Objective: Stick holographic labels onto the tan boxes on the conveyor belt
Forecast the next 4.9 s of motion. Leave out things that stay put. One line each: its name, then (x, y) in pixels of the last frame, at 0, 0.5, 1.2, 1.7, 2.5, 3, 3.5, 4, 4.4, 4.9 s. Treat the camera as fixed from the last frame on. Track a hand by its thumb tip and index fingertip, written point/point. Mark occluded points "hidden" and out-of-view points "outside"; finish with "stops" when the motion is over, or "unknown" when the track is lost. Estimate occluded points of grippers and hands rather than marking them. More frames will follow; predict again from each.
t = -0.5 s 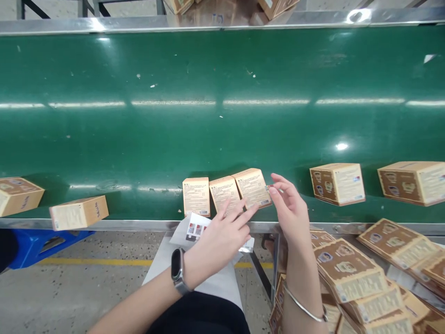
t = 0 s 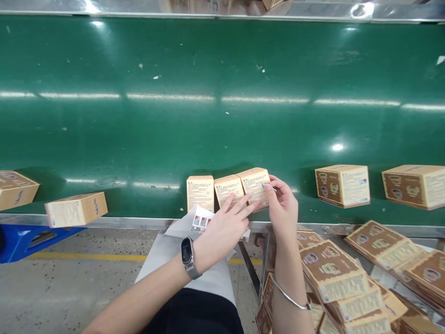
holographic label sheet: (205, 223) (205, 217) (158, 251) (144, 252) (127, 248) (121, 240) (125, 239) (123, 238) (121, 261) (89, 232)
tan box: (255, 187) (257, 186) (278, 192) stops
tan box: (229, 190) (229, 190) (229, 190) (209, 195) (153, 191) (160, 192) (169, 191) (175, 191) (178, 192) (178, 192)
small holographic label: hidden hidden hidden hidden hidden (172, 194) (173, 190) (170, 191) (166, 191) (162, 191)
left hand: (245, 226)/(245, 223) (248, 226)/(244, 226) (177, 241)/(172, 254) (162, 241)/(159, 254) (140, 235)/(141, 243) (145, 238)/(144, 249) (145, 236)/(146, 245) (146, 237)/(147, 244) (122, 265)/(120, 269) (91, 227)/(89, 231)
right hand: (267, 185)/(266, 188) (280, 179)/(285, 174) (229, 210)/(235, 188) (210, 209)/(225, 185) (141, 238)/(136, 239) (178, 194)/(184, 196) (179, 191)/(184, 194) (183, 187)/(202, 186) (152, 211)/(151, 184) (135, 220)/(124, 190)

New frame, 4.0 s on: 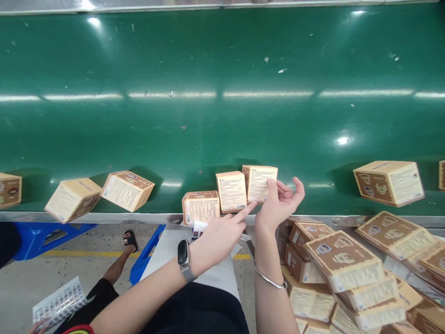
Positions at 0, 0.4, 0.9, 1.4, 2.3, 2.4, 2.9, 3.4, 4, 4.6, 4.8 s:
holographic label sheet: (209, 232) (215, 254) (185, 227) (178, 247) (131, 218) (140, 221) (124, 238) (108, 243) (97, 239) (109, 248) (113, 228)
tan box: (232, 191) (232, 191) (232, 191) (233, 192) (207, 194) (205, 194) (175, 185) (143, 187) (143, 187) (184, 185) (188, 186)
tan box: (201, 207) (201, 207) (193, 204) (136, 188) stops
tan box: (128, 190) (128, 190) (128, 190) (128, 190) (147, 194) (145, 194) (117, 200) stops
tan box: (73, 199) (73, 199) (73, 199) (73, 199) (73, 199) (73, 199) (73, 199) (73, 199) (73, 199) (115, 207) (118, 207)
left hand: (235, 230)/(236, 237) (217, 257)/(217, 262) (186, 222)/(184, 226) (178, 254)/(177, 257) (146, 206)/(143, 213) (147, 207)/(147, 213) (121, 226)/(125, 230) (109, 241)/(107, 240) (109, 231)/(108, 237) (111, 236)/(109, 238) (111, 223)/(112, 225)
right hand: (273, 180)/(288, 178) (249, 204)/(254, 177) (224, 214)/(228, 184) (237, 197)/(225, 170) (205, 206)/(205, 175) (203, 206)/(205, 175) (180, 201)/(185, 171) (113, 237)/(116, 233) (108, 234)/(99, 239) (170, 188)/(215, 177) (172, 187)/(219, 179)

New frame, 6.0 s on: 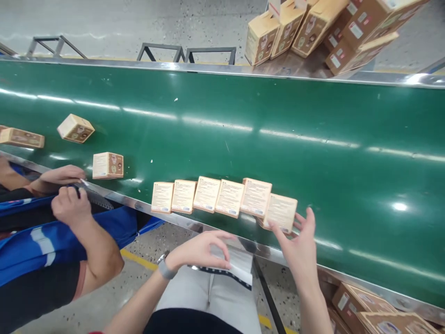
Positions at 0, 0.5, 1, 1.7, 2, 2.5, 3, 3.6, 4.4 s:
holographic label sheet: (226, 271) (242, 255) (235, 258) (240, 257) (221, 243) (209, 232) (230, 239) (227, 236) (203, 233)
small holographic label: hidden hidden hidden hidden hidden hidden (278, 197) (264, 195) (262, 194)
left hand: (234, 271)/(232, 271) (259, 257)/(254, 260) (255, 252)/(251, 254) (246, 254)/(242, 256) (225, 240)/(217, 247) (222, 230)/(215, 235) (228, 232)/(224, 233) (226, 230)/(225, 231) (224, 226)/(224, 228)
right hand: (271, 218)/(308, 209) (297, 211)/(292, 215) (292, 211)/(289, 216) (254, 249)/(253, 238) (236, 238)/(229, 233) (239, 231)/(232, 232) (285, 198)/(281, 206) (264, 193)/(266, 201) (260, 189)/(269, 198)

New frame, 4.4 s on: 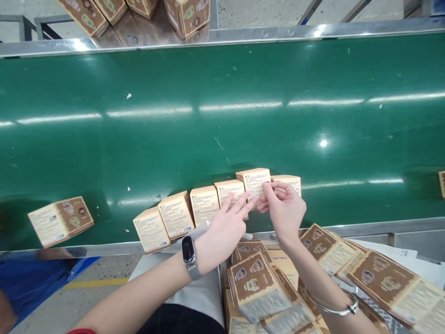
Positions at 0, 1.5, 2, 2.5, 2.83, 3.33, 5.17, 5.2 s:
holographic label sheet: (219, 246) outside outside hidden hidden hidden hidden hidden
tan box: (254, 185) hidden hidden (307, 108) stops
small holographic label: (266, 185) hidden hidden hidden hidden hidden outside outside
left hand: (237, 229)/(237, 231) outside unknown

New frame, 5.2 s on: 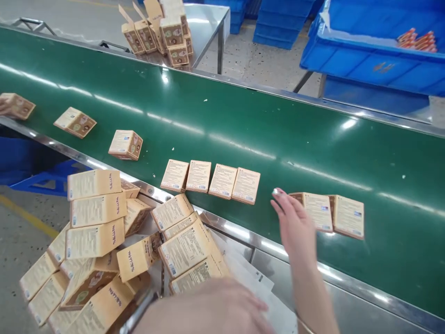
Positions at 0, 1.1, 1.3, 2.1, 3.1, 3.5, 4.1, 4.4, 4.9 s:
holographic label sheet: hidden (247, 268) (246, 273) (220, 251) (290, 239) hidden outside hidden outside
tan box: (246, 186) (274, 196) (278, 198) (348, 213) stops
tan box: (222, 181) (222, 181) (222, 181) (271, 204) (338, 238) hidden outside stops
tan box: (199, 176) (199, 176) (199, 176) (199, 176) outside hidden outside stops
tan box: (175, 175) (175, 175) (175, 175) (210, 180) (253, 180) outside outside stops
small holographic label: (276, 192) (290, 193) (298, 195) hidden hidden hidden hidden hidden hidden
right hand: (282, 196)/(279, 196) (287, 193)/(286, 197) (294, 193)/(299, 197) (268, 221)/(267, 182) (307, 245)/(321, 217) unknown

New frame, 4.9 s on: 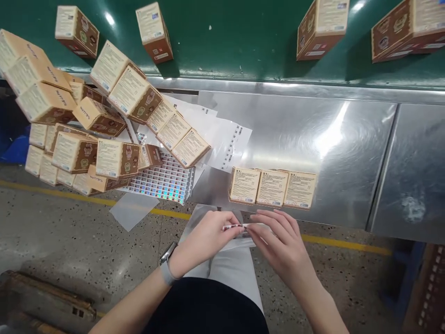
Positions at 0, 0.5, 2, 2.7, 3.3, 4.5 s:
holographic label sheet: (236, 232) (274, 243) (273, 240) (269, 237) (262, 235) (273, 238)
left hand: (243, 228)/(239, 235) (269, 235)/(265, 238) (274, 230)/(266, 238) (258, 230)/(251, 235) (253, 228)/(247, 232) (262, 228)/(260, 234)
right hand: (254, 229)/(248, 232) (320, 189)/(314, 191) (284, 231)/(276, 227) (291, 188)/(288, 192) (282, 183)/(281, 187) (285, 194)/(287, 189)

